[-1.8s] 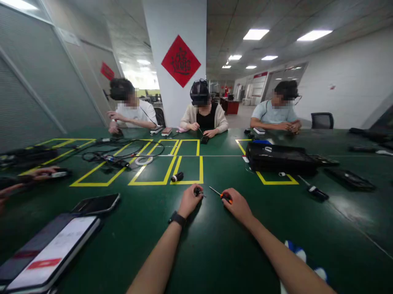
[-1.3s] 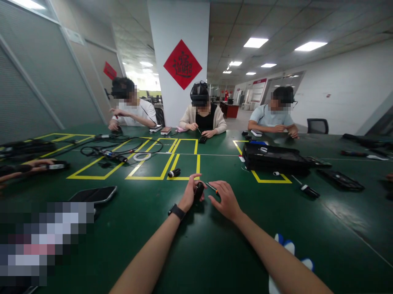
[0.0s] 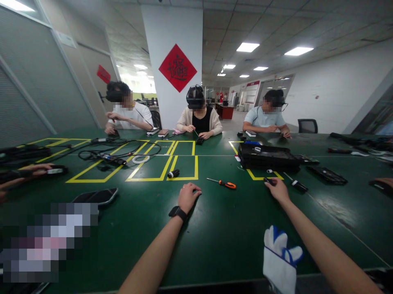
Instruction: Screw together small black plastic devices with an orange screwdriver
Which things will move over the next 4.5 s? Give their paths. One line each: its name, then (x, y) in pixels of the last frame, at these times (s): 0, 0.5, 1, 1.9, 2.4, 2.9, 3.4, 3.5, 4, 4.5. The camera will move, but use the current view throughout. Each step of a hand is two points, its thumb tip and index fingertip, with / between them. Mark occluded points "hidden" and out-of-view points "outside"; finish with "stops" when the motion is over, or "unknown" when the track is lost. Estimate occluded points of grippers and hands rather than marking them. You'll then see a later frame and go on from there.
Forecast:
orange screwdriver: (225, 184) (225, 184) (212, 194) (197, 204) stops
small black plastic device: (270, 181) (302, 195) (302, 195) (298, 193) (303, 190) (299, 186) (302, 192) stops
left hand: (201, 192)/(200, 191) (202, 191)/(201, 190) (197, 190)/(195, 191) (194, 188)/(193, 186) (192, 189)/(193, 188) (196, 181)/(195, 179) (201, 186)/(200, 177) (201, 186)/(199, 175) (197, 182)/(195, 175) (204, 190)/(198, 177)
right hand: (266, 182)/(270, 179) (250, 179)/(248, 174) (213, 199)/(215, 196) (296, 195)/(296, 190) (301, 193)/(304, 188) (293, 186)/(299, 180) (203, 187)/(203, 185) (202, 186)/(202, 185) (200, 182)/(198, 183) (269, 177)/(268, 176)

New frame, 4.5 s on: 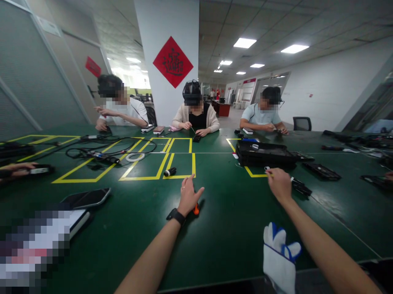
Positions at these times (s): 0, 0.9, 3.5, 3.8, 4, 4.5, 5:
orange screwdriver: (196, 207) (196, 207) (188, 170) (178, 163) (173, 167) (188, 173) (209, 181)
small black plastic device: (170, 171) (170, 171) (170, 171) (170, 171) (171, 173) (183, 177) (198, 182)
right hand: (268, 175)/(267, 173) (298, 189)/(297, 186) (187, 175)/(188, 173) (173, 169)/(178, 168) (164, 176)/(174, 168) unknown

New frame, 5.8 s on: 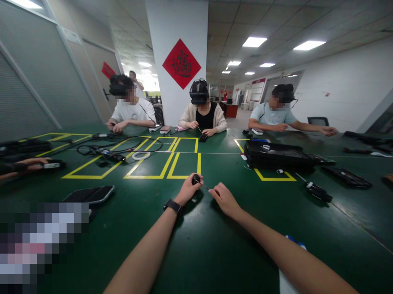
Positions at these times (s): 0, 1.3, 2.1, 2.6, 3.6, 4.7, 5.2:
right hand: (211, 190)/(214, 197) (216, 188)/(216, 196) (217, 189)/(214, 190) (217, 189)/(214, 190) (219, 187)/(215, 188) stops

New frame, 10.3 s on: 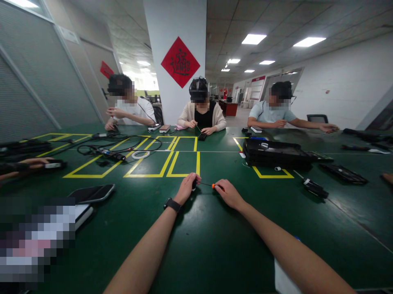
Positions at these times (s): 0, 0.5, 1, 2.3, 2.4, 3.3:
left hand: (195, 174)/(200, 179) (190, 172)/(199, 178) (198, 176)/(200, 179) (195, 175)/(200, 179) (194, 174)/(199, 179) (201, 179)/(200, 179)

